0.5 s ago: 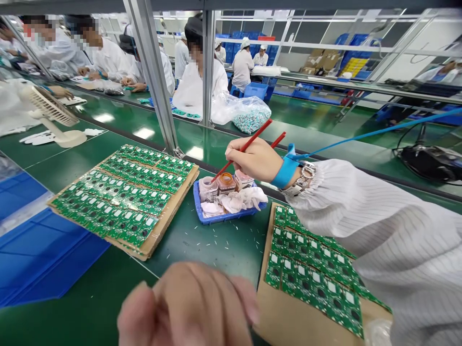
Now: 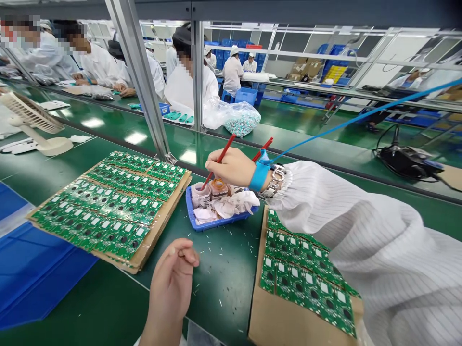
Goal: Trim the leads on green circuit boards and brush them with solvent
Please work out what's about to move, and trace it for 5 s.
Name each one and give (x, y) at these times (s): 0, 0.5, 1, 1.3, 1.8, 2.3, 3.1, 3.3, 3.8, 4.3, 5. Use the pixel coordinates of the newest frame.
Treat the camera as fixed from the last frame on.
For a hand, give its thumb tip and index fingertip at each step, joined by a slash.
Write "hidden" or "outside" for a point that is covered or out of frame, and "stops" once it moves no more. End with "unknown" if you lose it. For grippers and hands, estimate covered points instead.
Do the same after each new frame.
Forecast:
long red-handled brush: (219, 161) (239, 147) (233, 155) (244, 157) outside hidden outside outside outside outside outside
left hand: (177, 247)/(188, 245) (193, 252)/(196, 268) (195, 253)/(198, 269) (195, 255)/(197, 270) (198, 253)/(197, 264) (338, 263)/(324, 253) (386, 283)/(385, 268) (395, 291)/(390, 271) (400, 295)/(391, 271) (399, 295)/(389, 271) (401, 289)/(393, 271)
right hand: (208, 162)/(215, 173) (227, 149)/(231, 160) (220, 153)/(225, 167) (228, 150)/(231, 167) (454, 190)/(434, 199) unknown

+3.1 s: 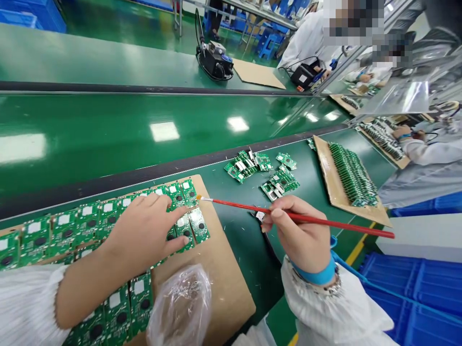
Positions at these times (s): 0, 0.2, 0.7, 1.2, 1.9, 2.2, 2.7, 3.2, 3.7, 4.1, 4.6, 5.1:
long red-handled brush: (295, 216) (281, 211) (269, 211) (271, 212) (286, 216) (304, 243) (288, 267) (301, 279) (295, 275) (315, 282) (286, 277) (288, 289)
left hand: (182, 233)/(185, 211) (190, 233)/(190, 210) (193, 234)/(191, 209) (194, 234)/(191, 209) (191, 230)/(191, 210) (196, 269)/(195, 244) (205, 282)/(200, 247) (204, 275)/(198, 245) (204, 277)/(199, 246) (202, 273)/(199, 246) (179, 248)/(170, 231) (182, 245)/(176, 229)
right hand: (271, 207)/(270, 217) (257, 202)/(256, 213) (243, 203)/(244, 212) (244, 203)/(245, 214) (256, 208)/(256, 217) (274, 236)/(275, 243) (266, 257)/(268, 264) (271, 264)/(273, 274) (269, 262)/(271, 272) (278, 262)/(282, 275) (256, 264)/(259, 273) (254, 269)/(256, 284)

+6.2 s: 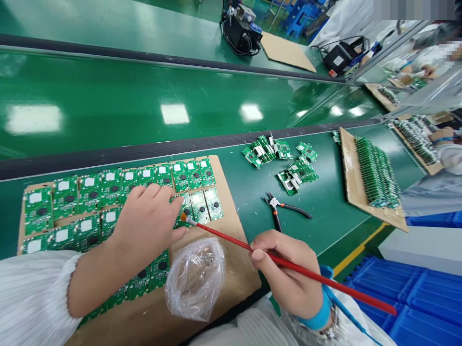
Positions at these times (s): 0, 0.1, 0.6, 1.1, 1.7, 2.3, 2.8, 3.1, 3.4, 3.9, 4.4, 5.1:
long red-handled brush: (287, 264) (290, 263) (288, 261) (270, 272) (283, 270) (244, 277) (273, 286) (267, 277) (232, 294) (213, 310) (223, 306) (176, 324)
left hand: (180, 222)/(176, 207) (181, 223)/(175, 207) (167, 232)/(164, 205) (168, 231)/(162, 212) (160, 237)/(156, 211) (150, 235)/(146, 216) (150, 235)/(146, 214) (144, 235)/(141, 211) (127, 241)/(129, 215) (128, 242)/(128, 216) (120, 245)/(120, 219) (108, 243)/(110, 222)
right hand: (252, 245)/(257, 263) (256, 244)/(260, 262) (255, 248)/(257, 259) (232, 250)/(237, 268) (244, 254)/(246, 267) (207, 256)/(211, 273) (227, 261)/(229, 278) (225, 258)/(225, 267) (197, 273)/(186, 285) (192, 294)/(175, 309) (201, 287)/(185, 309) (158, 303)/(138, 320)

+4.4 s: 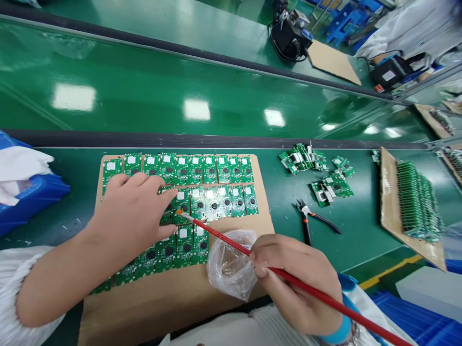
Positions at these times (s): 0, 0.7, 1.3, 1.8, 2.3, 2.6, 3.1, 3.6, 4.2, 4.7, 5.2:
long red-handled brush: (295, 281) (251, 286) (272, 285) (265, 274) (260, 264) (291, 280) (247, 275) (246, 289) (247, 285) (205, 299) (209, 304)
left hand: (168, 218)/(170, 196) (159, 214)/(161, 196) (159, 214)/(159, 197) (164, 223)/(157, 206) (135, 222)/(144, 200) (134, 215)/(143, 193) (139, 219)/(145, 196) (140, 217)/(146, 196) (127, 228)/(130, 205) (128, 227)/(130, 208) (124, 229)/(129, 210)
right hand: (265, 264)/(258, 277) (227, 268)/(213, 277) (235, 260)/(223, 269) unknown

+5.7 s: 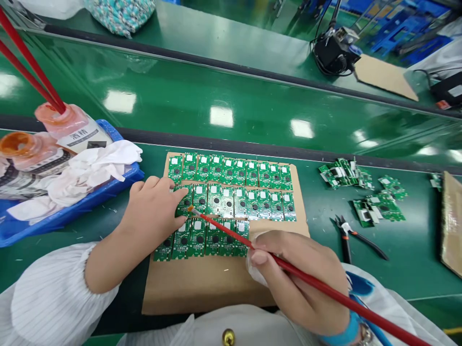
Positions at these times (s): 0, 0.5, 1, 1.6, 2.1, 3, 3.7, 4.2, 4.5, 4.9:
long red-handled brush: (314, 282) (267, 265) (255, 290) (280, 305) outside outside outside outside outside outside
left hand: (180, 212)/(183, 193) (160, 212)/(167, 194) (161, 213)/(167, 193) (162, 213)/(167, 193) (157, 251)/(166, 225) (158, 249)/(169, 224) (175, 253)/(183, 229) (175, 248)/(181, 233) (175, 248)/(181, 232) (183, 250)/(188, 228)
right hand: (256, 248)/(255, 262) (214, 235)/(215, 248) (207, 253)/(206, 266) (227, 262)/(227, 277) (221, 316)/(218, 335) outside (251, 332)/outside (226, 344)/outside outside outside

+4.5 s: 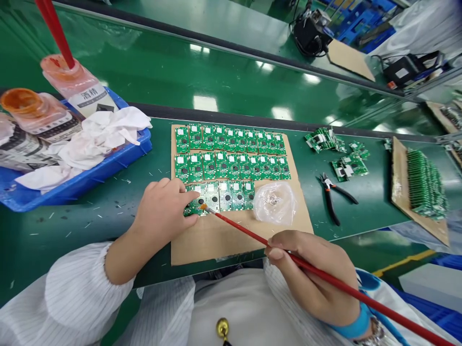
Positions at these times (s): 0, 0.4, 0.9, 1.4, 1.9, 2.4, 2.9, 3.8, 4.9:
long red-handled brush: (332, 280) (351, 273) (325, 280) (341, 289) (363, 291) (335, 285) (365, 293) (380, 293) (398, 258)
left hand: (191, 210)/(193, 198) (199, 211)/(200, 193) (204, 208)/(206, 190) (204, 206)/(206, 190) (205, 205)/(205, 191) (221, 207)/(220, 195) (220, 205)/(219, 193) (231, 203)/(231, 191) (235, 212)/(229, 210)
right hand: (273, 246)/(274, 257) (293, 242)/(293, 248) (281, 250)/(277, 258) (299, 257)/(292, 269) (311, 256)/(309, 268) (294, 253)/(287, 261) (319, 261)/(315, 272) (321, 252)/(313, 262) (347, 234)/(348, 241)

